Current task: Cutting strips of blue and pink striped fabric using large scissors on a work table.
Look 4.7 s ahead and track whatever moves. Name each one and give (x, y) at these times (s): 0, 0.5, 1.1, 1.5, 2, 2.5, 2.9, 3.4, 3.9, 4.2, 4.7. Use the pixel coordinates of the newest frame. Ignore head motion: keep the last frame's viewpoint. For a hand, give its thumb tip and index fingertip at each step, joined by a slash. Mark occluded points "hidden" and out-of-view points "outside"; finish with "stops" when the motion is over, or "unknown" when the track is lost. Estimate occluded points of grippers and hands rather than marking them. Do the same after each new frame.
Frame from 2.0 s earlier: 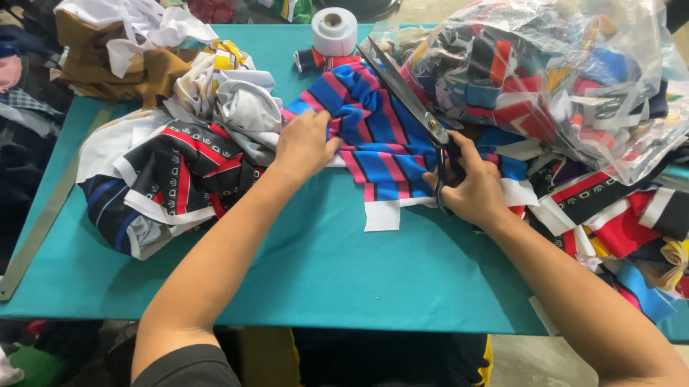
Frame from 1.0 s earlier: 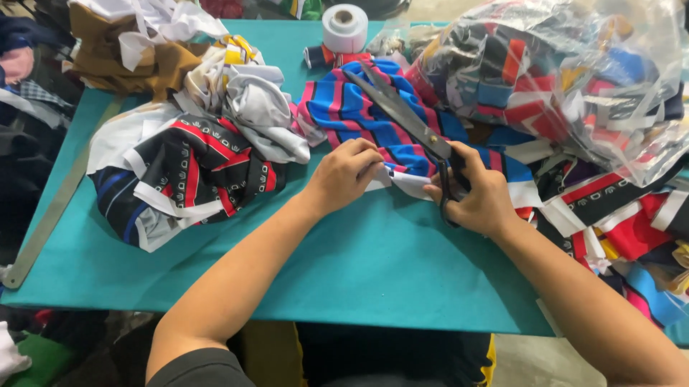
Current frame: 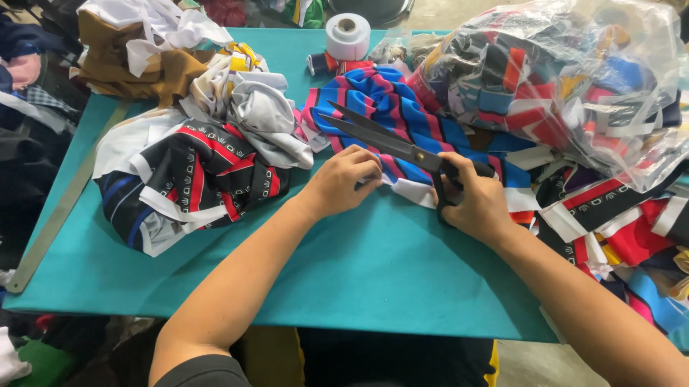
large black-handled scissors: (416, 156) (412, 173) (428, 184) (437, 139) (449, 131) (444, 132) (449, 128) (448, 130) (445, 130) (432, 140) (367, 181)
blue and pink striped fabric: (388, 129) (391, 135) (393, 149) (391, 150) (385, 141) (386, 138) (384, 140) stops
left hand: (380, 183)/(375, 181) (380, 176)/(366, 191) (373, 175)/(357, 155) (376, 157)/(363, 145) (398, 195)/(414, 176) (383, 173)/(402, 153) (381, 180)/(401, 168) (383, 264)/(389, 216) (332, 261)/(327, 209) (248, 230)/(247, 221) (160, 240)/(147, 233)
right hand: (434, 196)/(440, 156) (432, 210)/(435, 167) (450, 231)/(434, 186) (445, 193)/(455, 148) (446, 181)/(469, 140) (437, 186)/(459, 144) (441, 182)/(462, 142) (440, 183)/(460, 142) (440, 183)/(461, 142) (435, 189)/(448, 141) (410, 229)/(391, 164)

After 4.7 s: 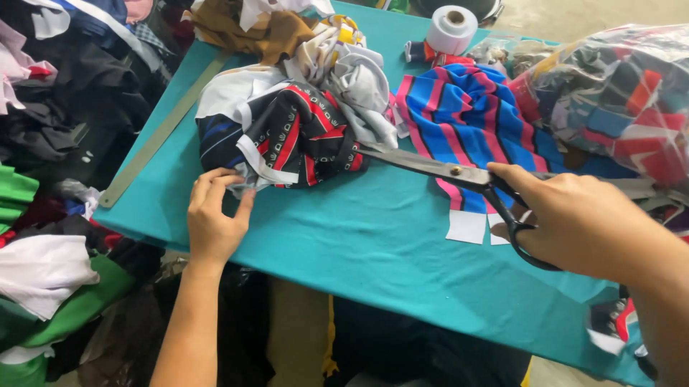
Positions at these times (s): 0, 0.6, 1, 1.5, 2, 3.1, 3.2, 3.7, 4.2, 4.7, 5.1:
large black-handled scissors: (465, 175) (378, 180) (357, 203) (380, 190) (518, 169) (558, 141) (564, 138) stops
blue and pink striped fabric: (474, 131) (474, 131) (474, 131) (474, 131) (474, 131) (493, 126) (491, 127) (479, 142) (501, 130) (489, 139) (482, 144)
left hand: (248, 189)/(238, 179) (191, 177)/(175, 162) (175, 176)/(157, 160) (303, 195)/(300, 202) (465, 184)/(449, 153) (480, 178)/(473, 164) (476, 208)/(472, 189) (452, 182)/(438, 167) (498, 194)/(504, 153) (483, 230)/(471, 225) (447, 173)/(429, 149)
right hand: (503, 232)/(493, 163) (401, 224)/(395, 169) (384, 234)/(371, 191) (399, 229)/(392, 176) (525, 229)/(537, 174) (545, 191)/(578, 152) stops

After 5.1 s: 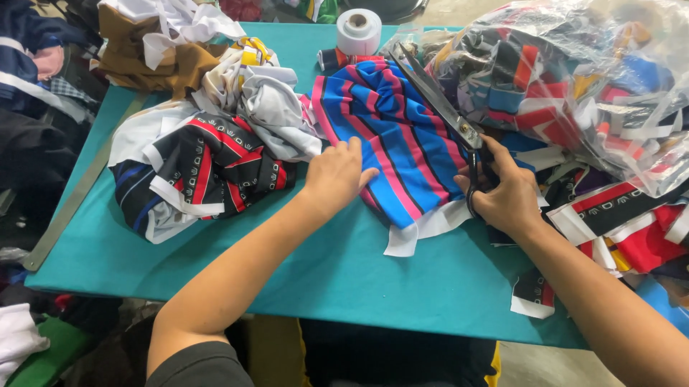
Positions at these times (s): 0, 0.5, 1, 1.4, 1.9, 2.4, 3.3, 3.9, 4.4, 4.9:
large black-handled scissors: (463, 129) (463, 129) (463, 128) (463, 129) (463, 128) (462, 129) (445, 132) stops
blue and pink striped fabric: (396, 142) (395, 143) (394, 141) (394, 141) (394, 140) (393, 140) (386, 137) (391, 136) (389, 128) (389, 126)
left hand: (373, 175)/(351, 154) (381, 170)/(380, 135) (408, 190)/(422, 158) (411, 195)/(433, 177) (402, 189)/(427, 180) (411, 201)/(428, 204) (397, 189)/(416, 194) (391, 178)/(418, 178) (401, 188)/(418, 183) (399, 177)/(415, 170)
right hand: (458, 177)/(479, 135) (458, 178)/(478, 136) (457, 177)/(478, 136) (457, 177)/(478, 135) (458, 177)/(478, 136) (457, 178)/(477, 136) (444, 189)/(461, 137) (439, 189)/(456, 148) (433, 189)/(456, 148) (432, 187)/(456, 151)

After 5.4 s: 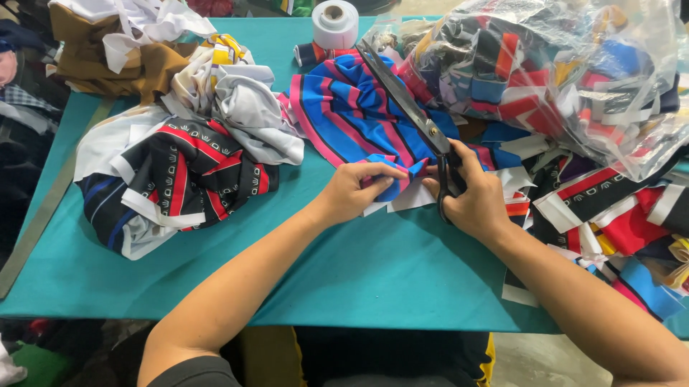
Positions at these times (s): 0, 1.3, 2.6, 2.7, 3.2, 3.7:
large black-handled scissors: (432, 130) (367, 89) (383, 104) (382, 101) (400, 121) (430, 201)
blue and pink striped fabric: (372, 124) (349, 115) (360, 106) (355, 105) (349, 100) (358, 101)
left hand: (392, 178)/(408, 173) (380, 183)/(381, 187) (348, 138)/(344, 109) (347, 141)/(344, 112) (351, 141)/(347, 109) (344, 135)/(341, 107)
right hand: (423, 181)/(444, 140) (339, 132)/(366, 85) (367, 164)/(392, 125) (373, 155)/(397, 113) (418, 166)/(395, 146) (465, 244)/(421, 216)

